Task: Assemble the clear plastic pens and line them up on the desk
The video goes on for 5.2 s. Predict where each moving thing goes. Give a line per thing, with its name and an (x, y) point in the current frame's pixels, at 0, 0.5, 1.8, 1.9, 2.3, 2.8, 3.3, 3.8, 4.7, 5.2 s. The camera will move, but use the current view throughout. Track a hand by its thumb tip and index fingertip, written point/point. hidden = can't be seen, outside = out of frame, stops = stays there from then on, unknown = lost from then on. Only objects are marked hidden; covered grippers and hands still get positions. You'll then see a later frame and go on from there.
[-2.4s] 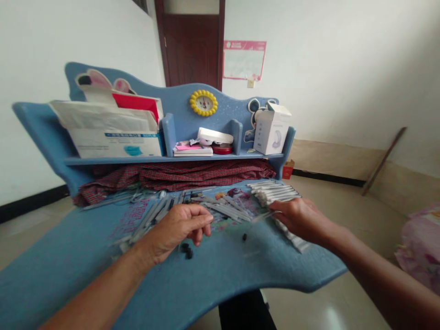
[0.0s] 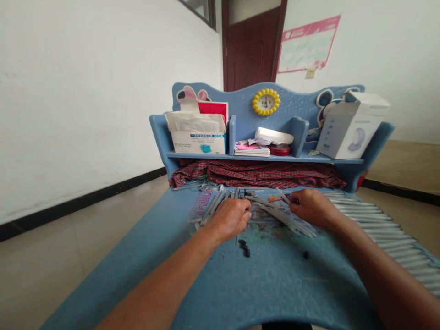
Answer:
clear plastic pen barrel: (287, 200) (280, 196) (274, 199) (274, 200) (274, 201) (271, 206) (267, 206) (273, 208) (270, 206) (267, 207)
thin pen ink refill: (236, 237) (240, 232) (245, 199) (245, 199) (245, 200) (242, 203) (256, 193) hidden hidden hidden
small pen tip: hidden hidden hidden hidden hidden hidden hidden hidden (240, 211) (244, 199)
left hand: (250, 215)/(249, 220) (241, 228)/(236, 232) (235, 212)/(235, 215) (236, 212)/(236, 215) (235, 212)/(236, 216) (235, 212)/(235, 217) (251, 196)/(250, 201) (247, 229)/(249, 230) (239, 219)/(246, 218) (243, 197)/(240, 193)
right hand: (293, 204)/(293, 209) (283, 202)/(283, 208) (287, 200)/(283, 203) (287, 200)/(284, 204) (287, 201)/(284, 204) (280, 206)/(274, 207) (271, 210)/(268, 213) (274, 206)/(268, 204) (273, 207)/(268, 208) (272, 211)/(268, 214)

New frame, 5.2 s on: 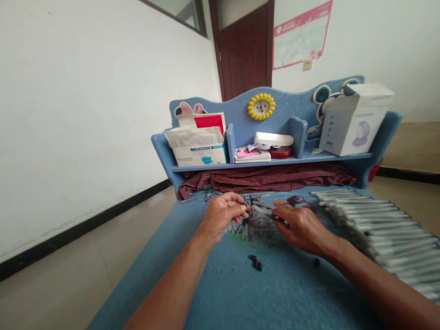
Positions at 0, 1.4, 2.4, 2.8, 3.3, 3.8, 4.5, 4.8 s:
left hand: (247, 208)/(244, 204) (250, 220)/(251, 217) (252, 213)/(251, 216) (252, 215)/(251, 219) (253, 215)/(251, 218) (254, 217)/(252, 216) (254, 217)/(250, 221) (254, 213)/(248, 225)
right hand: (277, 219)/(274, 221) (277, 226)/(278, 230) stops

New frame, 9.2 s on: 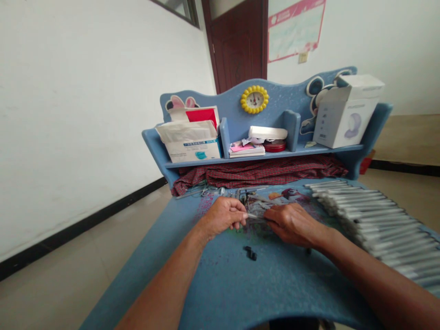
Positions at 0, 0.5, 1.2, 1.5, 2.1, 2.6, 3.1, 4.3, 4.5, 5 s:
clear plastic pen barrel: (263, 218) (264, 219) (264, 220) (264, 220) (265, 220) (264, 220) (268, 214) (270, 210) stops
left hand: (249, 217)/(247, 217) (249, 216)/(247, 217) (249, 216)/(247, 220) (249, 216)/(247, 220) (250, 215)/(247, 219) (250, 217)/(247, 217) (246, 215)/(243, 213) (202, 224)/(202, 225) (196, 225)/(200, 224) (189, 231)/(197, 234)
right hand: (271, 221)/(272, 225) (271, 222)/(272, 225) (271, 223)/(272, 226) (272, 224)/(273, 226) (272, 224)/(273, 226) (272, 223)/(273, 226) (273, 218)/(275, 221) (268, 213)/(270, 216) stops

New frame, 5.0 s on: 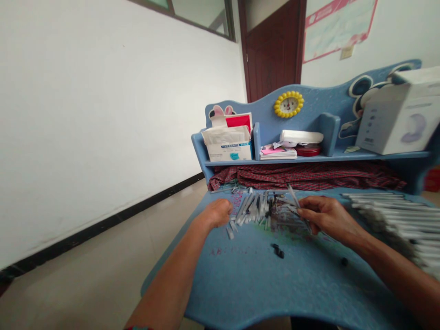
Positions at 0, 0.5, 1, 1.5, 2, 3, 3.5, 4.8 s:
clear plastic pen barrel: (299, 207) (301, 208) (307, 200) (308, 201) (309, 204) (304, 205) (292, 195) outside
clear pen cap: hidden (233, 208) (269, 195) (278, 202) (282, 205) (283, 206) (272, 196) hidden
left hand: (223, 217)/(230, 221) (232, 214)/(234, 216) (272, 200)/(273, 194) (276, 200)/(271, 199) (279, 204)/(277, 205) (279, 205)/(276, 207) (274, 195)/(270, 197) (284, 200)/(280, 203)
right hand: (296, 210)/(300, 216) (296, 208)/(300, 214) (305, 202)/(305, 200) (299, 202)/(298, 201) (295, 206)/(294, 205) (293, 206)/(294, 204) (300, 193)/(296, 189) outside

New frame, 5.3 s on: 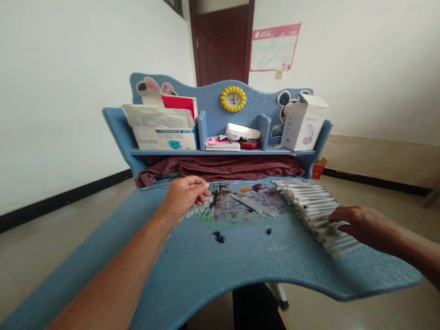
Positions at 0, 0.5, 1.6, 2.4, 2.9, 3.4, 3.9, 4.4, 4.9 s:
clear plastic pen barrel: hidden hidden (245, 197) (242, 201) (247, 192) (249, 185) (252, 180) (249, 180) (250, 185)
left hand: (214, 185)/(210, 189) (196, 196)/(192, 202) (191, 212)/(191, 215) (214, 241)/(219, 238) (228, 214)/(229, 216) (243, 210)/(245, 210) (233, 210)/(235, 210) (215, 189)/(211, 185) (210, 187)/(205, 184)
right hand: (344, 227)/(331, 226) (256, 220)/(254, 221) (251, 202)/(253, 206) (243, 205)/(247, 210) (249, 196)/(249, 200) (248, 189)/(249, 192) (249, 185)/(252, 187) (247, 183)/(247, 182) (245, 184)/(247, 185)

